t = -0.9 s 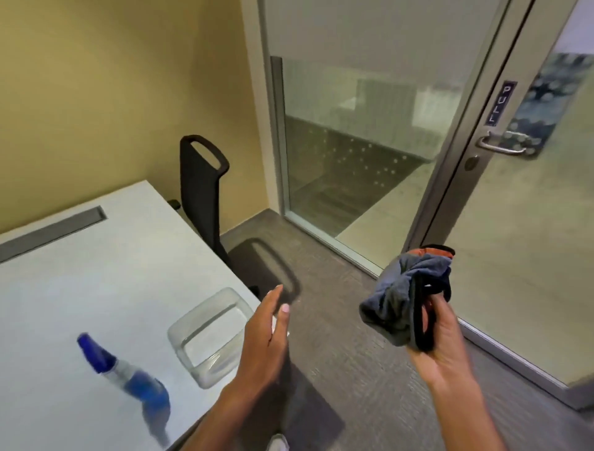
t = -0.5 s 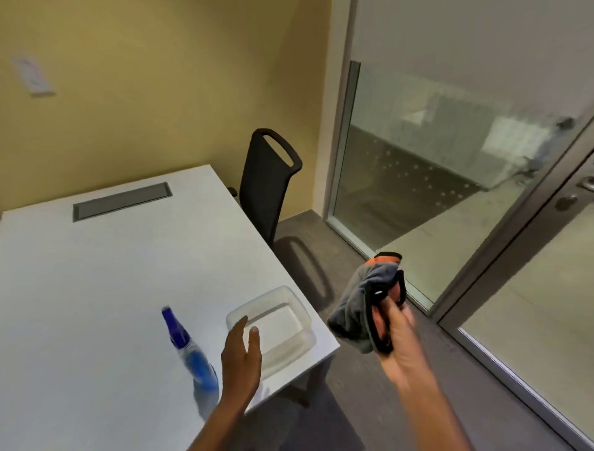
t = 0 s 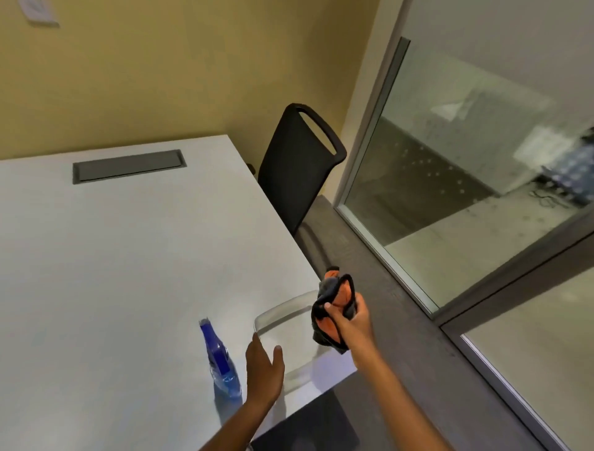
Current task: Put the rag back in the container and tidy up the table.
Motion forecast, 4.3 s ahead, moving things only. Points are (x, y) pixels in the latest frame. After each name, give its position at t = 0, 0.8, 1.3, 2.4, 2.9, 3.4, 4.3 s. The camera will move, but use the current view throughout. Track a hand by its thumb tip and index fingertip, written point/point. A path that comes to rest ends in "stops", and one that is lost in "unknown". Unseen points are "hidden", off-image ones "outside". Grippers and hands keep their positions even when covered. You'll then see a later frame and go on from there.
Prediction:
gray and orange rag: (332, 310) (307, 326) (308, 327) (323, 328) stops
blue spray bottle: (221, 364) (221, 364) (221, 364) (221, 364) (226, 357) (273, 287) (289, 329)
left hand: (280, 341)/(257, 330) (267, 339)/(258, 330) (264, 340)/(260, 333) unknown
right hand: (325, 306)/(340, 289) (296, 342)/(304, 314) (307, 333)/(308, 323) (213, 388)/(215, 345) (208, 369)/(223, 345) (268, 293)/(283, 283) (283, 326)/(302, 304)

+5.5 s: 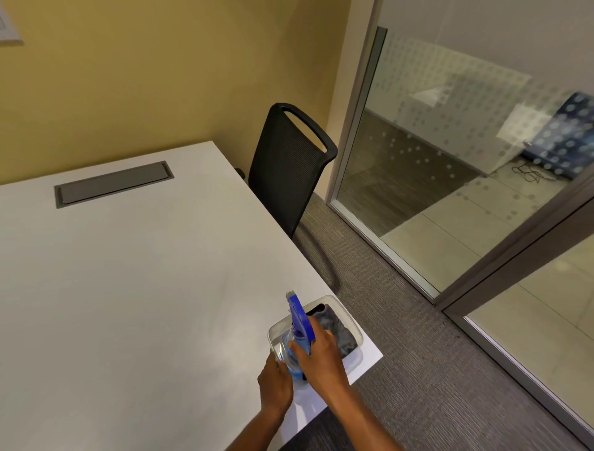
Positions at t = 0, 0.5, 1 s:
right hand: (289, 342)/(301, 319) (292, 343)/(305, 319) (298, 353)/(315, 324)

